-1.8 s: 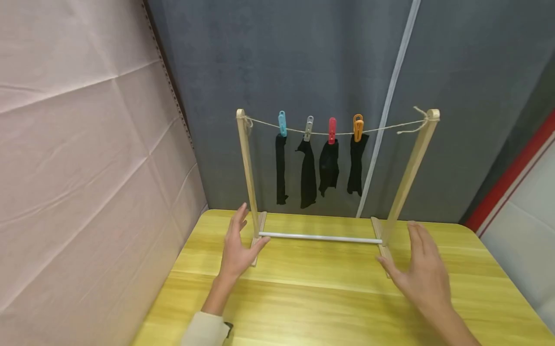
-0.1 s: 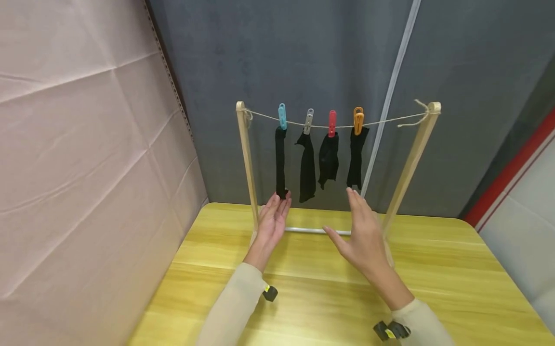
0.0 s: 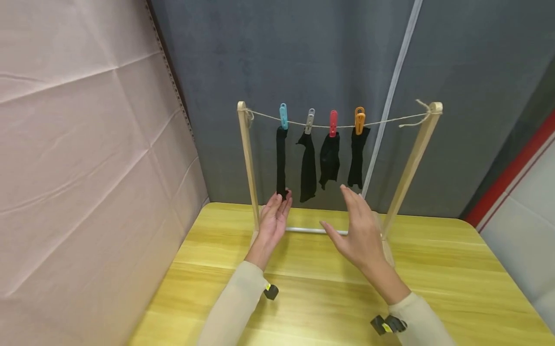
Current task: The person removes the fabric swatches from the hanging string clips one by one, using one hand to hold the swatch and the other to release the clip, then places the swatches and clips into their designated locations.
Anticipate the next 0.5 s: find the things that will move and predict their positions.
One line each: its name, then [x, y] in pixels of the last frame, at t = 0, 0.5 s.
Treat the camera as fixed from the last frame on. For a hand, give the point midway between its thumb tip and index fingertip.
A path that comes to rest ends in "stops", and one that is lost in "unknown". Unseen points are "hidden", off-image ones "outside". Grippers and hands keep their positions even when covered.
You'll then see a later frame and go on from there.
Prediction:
right hand: [333, 206] [321, 161]

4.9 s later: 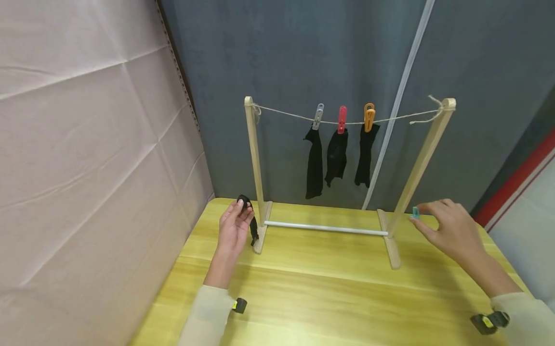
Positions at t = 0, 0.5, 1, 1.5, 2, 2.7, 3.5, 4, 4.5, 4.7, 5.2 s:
light blue clothespin: [415, 212] [433, 235] [438, 249] [437, 257] [437, 263] [439, 265] [437, 267] [436, 269] [436, 269] hidden hidden
long narrow black fabric swatch: [251, 216] [237, 222] [232, 238] [230, 242] [224, 246] [218, 251] stops
left hand: [240, 203] [223, 209] [220, 229] [212, 253] [199, 269] [196, 245] [216, 219] [237, 212] [262, 207] [270, 203] [292, 200]
right hand: [417, 219] [433, 243] [439, 252] [437, 262] [435, 267] [435, 269] [419, 229] [404, 210] [391, 195] [378, 184] [349, 163]

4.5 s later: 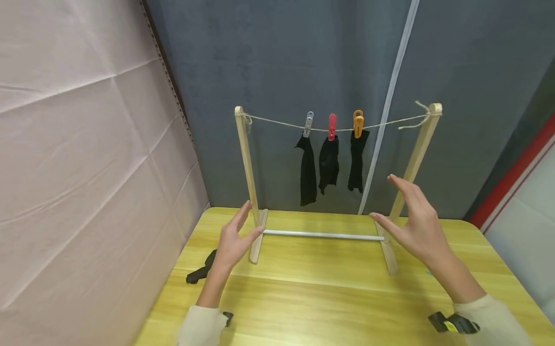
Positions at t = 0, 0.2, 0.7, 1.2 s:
left hand: [255, 215] [263, 211] [285, 207] [297, 197]
right hand: [384, 199] [369, 189] [339, 169] [323, 149]

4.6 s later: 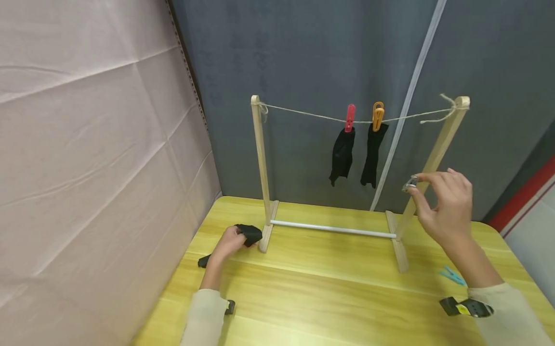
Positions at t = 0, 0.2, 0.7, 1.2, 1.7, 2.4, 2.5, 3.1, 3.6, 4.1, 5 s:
gray clothespin: [410, 183] [417, 199] [438, 226] [451, 247] [450, 265] hidden hidden hidden hidden hidden [456, 261]
tapered black fabric swatch: [249, 234] [245, 237] [236, 243] [229, 247] stops
left hand: [248, 237] [241, 242] [222, 252] [208, 263] [203, 263] [205, 247] [207, 242] [231, 224] [249, 213] [272, 196] [321, 191]
right hand: [416, 182] [421, 198] [443, 226] [453, 246] [452, 262] [451, 266] [452, 264] [443, 244] [436, 227] [416, 220] [391, 204]

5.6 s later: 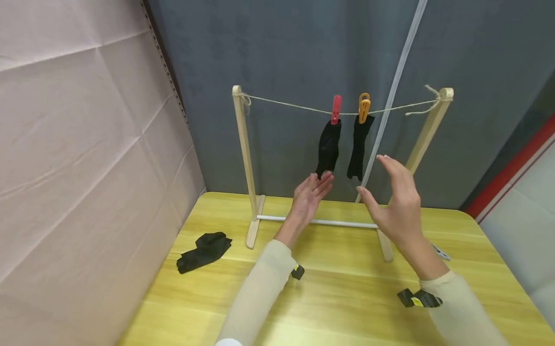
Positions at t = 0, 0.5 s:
right hand: [372, 172] [357, 141]

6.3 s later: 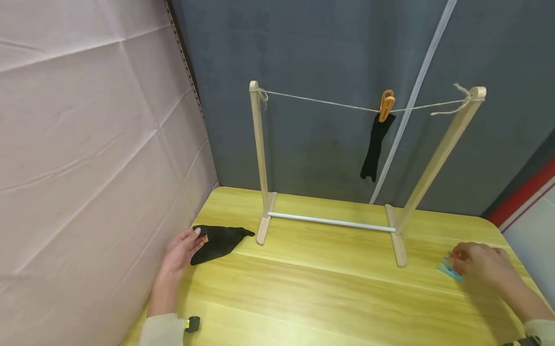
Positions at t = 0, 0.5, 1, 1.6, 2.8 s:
left hand: [197, 235] [192, 247] [194, 233] [224, 211] [315, 191]
right hand: [453, 257] [449, 261] [449, 261] [442, 226] [425, 153]

